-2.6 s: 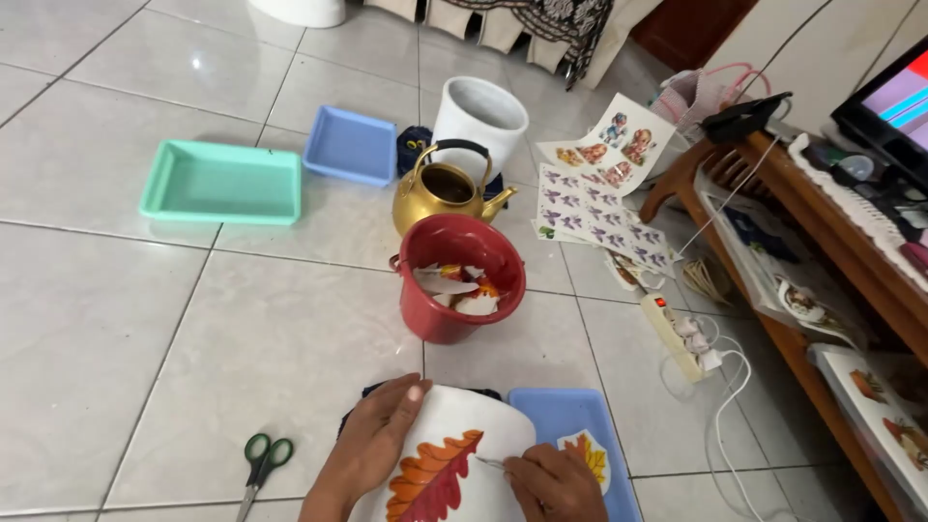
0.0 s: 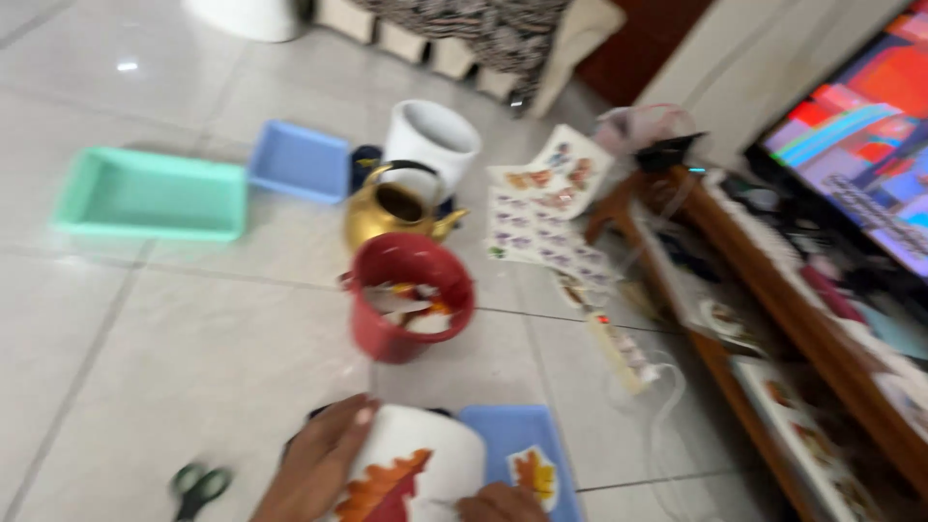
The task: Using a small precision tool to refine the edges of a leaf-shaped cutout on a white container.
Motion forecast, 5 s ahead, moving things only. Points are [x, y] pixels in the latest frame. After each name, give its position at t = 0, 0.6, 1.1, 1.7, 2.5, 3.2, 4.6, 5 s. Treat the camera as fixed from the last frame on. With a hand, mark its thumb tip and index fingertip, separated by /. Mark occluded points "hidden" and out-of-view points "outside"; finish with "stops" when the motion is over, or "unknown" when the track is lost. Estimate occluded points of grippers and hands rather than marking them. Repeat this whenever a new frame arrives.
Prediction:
white pot with oak leaf decal: [406, 476] [389, 488] [386, 490] [381, 498] outside stops
small metal craft knife: [452, 505] [434, 507] [442, 506] outside outside outside outside outside
left hand: [363, 415]/[373, 413] [355, 409]/[369, 414] [355, 406]/[369, 412] [339, 411]/[352, 395] [288, 462]/[277, 433] [316, 504]/[292, 464] stops
right hand: [471, 519]/[461, 512] [447, 513]/[446, 511] [457, 517]/[456, 514] outside outside outside outside outside

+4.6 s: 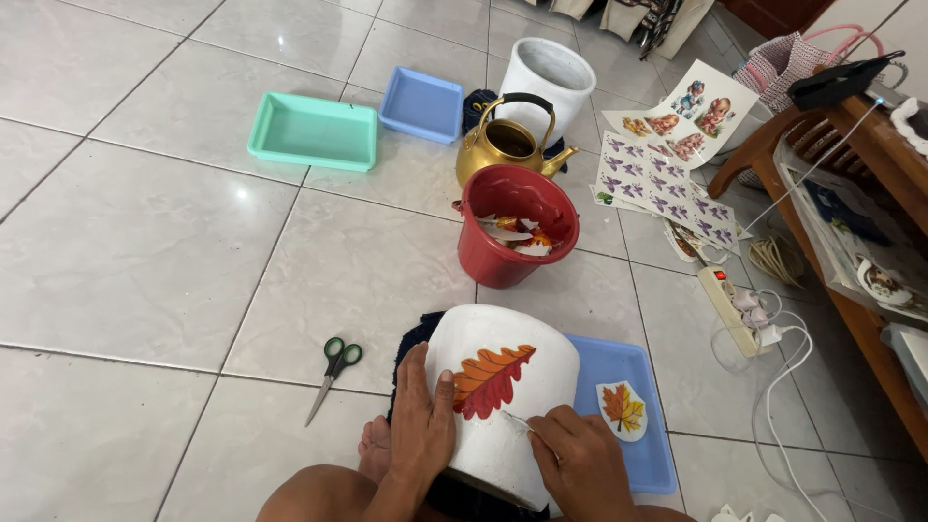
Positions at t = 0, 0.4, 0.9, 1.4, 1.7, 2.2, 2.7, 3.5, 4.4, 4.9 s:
small metal craft knife: [523, 423] [521, 429] [518, 433] [519, 437] [521, 440] [589, 438] [578, 473] [553, 468] stops
left hand: [444, 374]/[422, 349] [445, 377]/[425, 350] [451, 379]/[427, 349] [450, 379]/[425, 350] [453, 380]/[427, 351] [509, 339]/[497, 305] [464, 359]/[441, 330] stops
right hand: [535, 437]/[529, 428] [529, 446]/[526, 436] [527, 448]/[524, 438] [529, 453]/[525, 442] [533, 461]/[527, 447] [585, 455]/[585, 448] [574, 476]/[576, 465] [557, 483]/[555, 470] stops

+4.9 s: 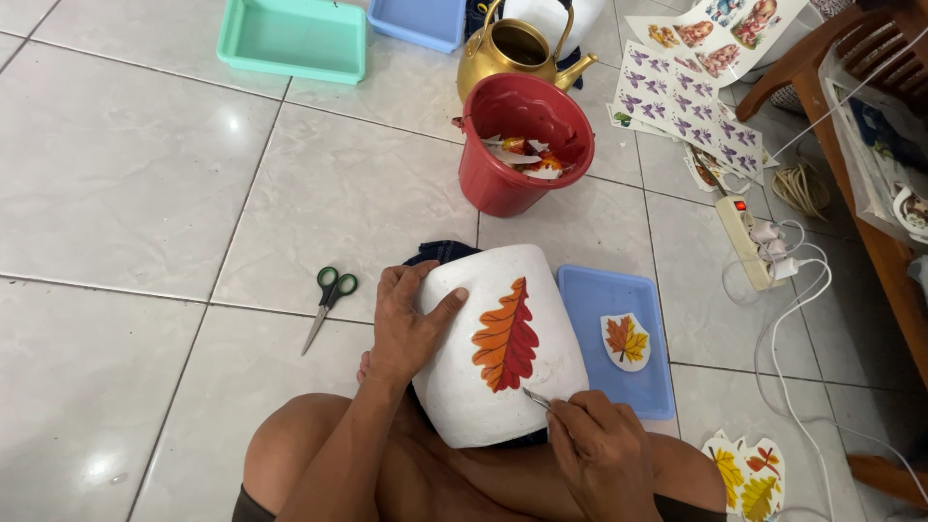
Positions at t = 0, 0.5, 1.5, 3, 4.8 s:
white pot with oak leaf decal: [497, 347] [498, 346] [499, 346] [488, 340] [491, 321]
small metal craft knife: [547, 403] [546, 405] [554, 419] [589, 405] hidden
left hand: [461, 296]/[436, 267] [461, 296]/[436, 267] [461, 297]/[434, 273] [538, 444]/[490, 420] [380, 288]/[390, 294]
right hand: [554, 417]/[552, 408] [553, 420]/[553, 411] [562, 435]/[560, 423] [587, 422]/[591, 415] unknown

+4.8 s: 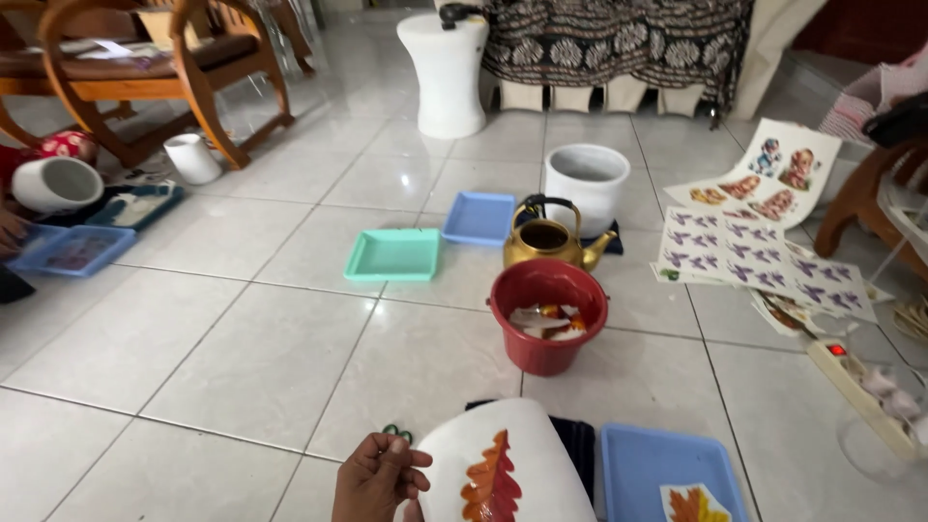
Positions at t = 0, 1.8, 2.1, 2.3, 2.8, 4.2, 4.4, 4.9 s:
white pot with oak leaf decal: [500, 471] [496, 494] [522, 491] [519, 487] [514, 482] [512, 471] [515, 474] [541, 487]
small metal craft knife: hidden hidden [639, 505] [652, 520] [627, 489] [645, 467] outside [682, 517]
left hand: [399, 443]/[409, 447] [465, 408]/[466, 435] [452, 424]/[469, 453] [444, 433]/[470, 469] [437, 482]/[464, 486] [516, 415]/[511, 375] [523, 425]/[517, 379] [527, 439]/[488, 378]

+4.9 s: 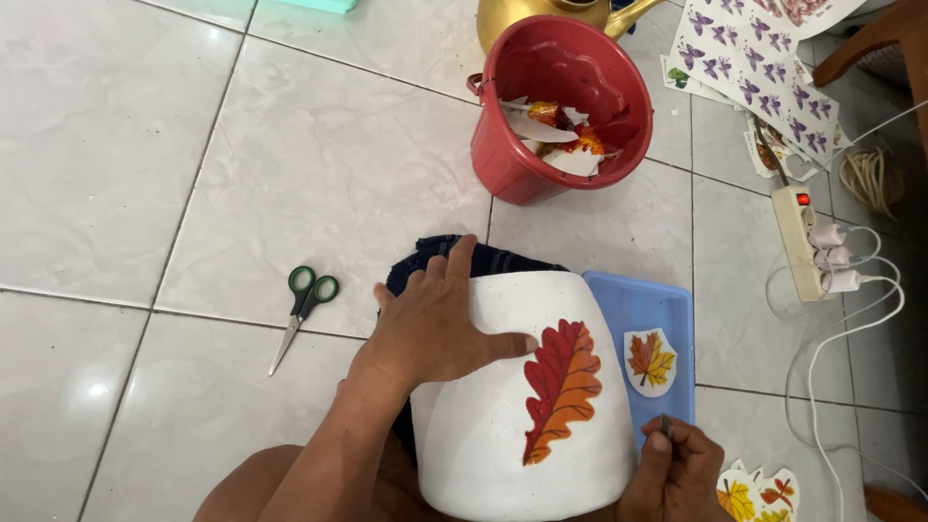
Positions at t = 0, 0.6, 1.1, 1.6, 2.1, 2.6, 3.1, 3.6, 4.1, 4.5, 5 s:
white pot with oak leaf decal: [522, 391] [528, 388] [522, 379] [523, 377] [520, 379] [525, 382] [547, 385] [557, 386] [551, 377] stops
small metal craft knife: [666, 431] [661, 455] [641, 449] [643, 455] [644, 448] [642, 457] [689, 414] [688, 422] [696, 394] stops
left hand: [533, 352]/[467, 241] [542, 437]/[531, 255] [534, 440]/[524, 257] [535, 441]/[522, 259] [536, 442]/[525, 260] [538, 445]/[523, 261] [580, 447]/[490, 292] [605, 440]/[475, 318] [593, 423]/[500, 270] stops
right hand: [663, 442]/[667, 435] [647, 454]/[654, 444] [611, 470]/[598, 453] [614, 470]/[606, 454] [616, 469]/[599, 452] [638, 465]/[644, 461] [676, 418]/[687, 411] [676, 431]/[674, 416] [673, 415]/[653, 397] stops

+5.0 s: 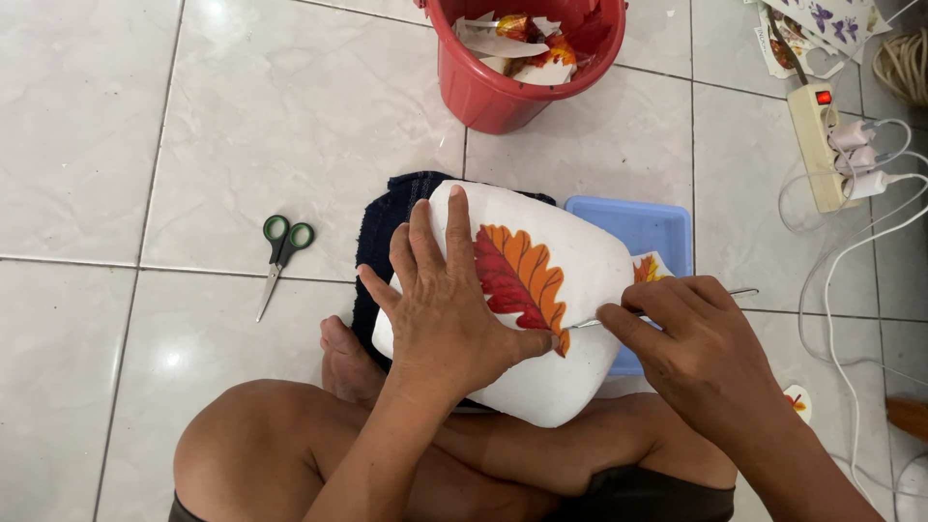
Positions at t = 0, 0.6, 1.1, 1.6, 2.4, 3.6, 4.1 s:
small metal craft knife: [655, 310] [655, 325] [623, 349] [592, 378] [557, 423] [567, 410] [553, 472]
left hand: [560, 346]/[450, 190] [558, 343]/[454, 190] [558, 343]/[454, 191] [555, 343]/[450, 193] [553, 338]/[448, 193] [553, 338]/[450, 191] [536, 350]/[469, 180]
right hand: [641, 332]/[610, 313] [638, 331]/[617, 317] [623, 356]/[616, 342] [585, 380]/[587, 369] [556, 389]/[564, 402] [562, 409]/[567, 420] [558, 443]/[567, 447]

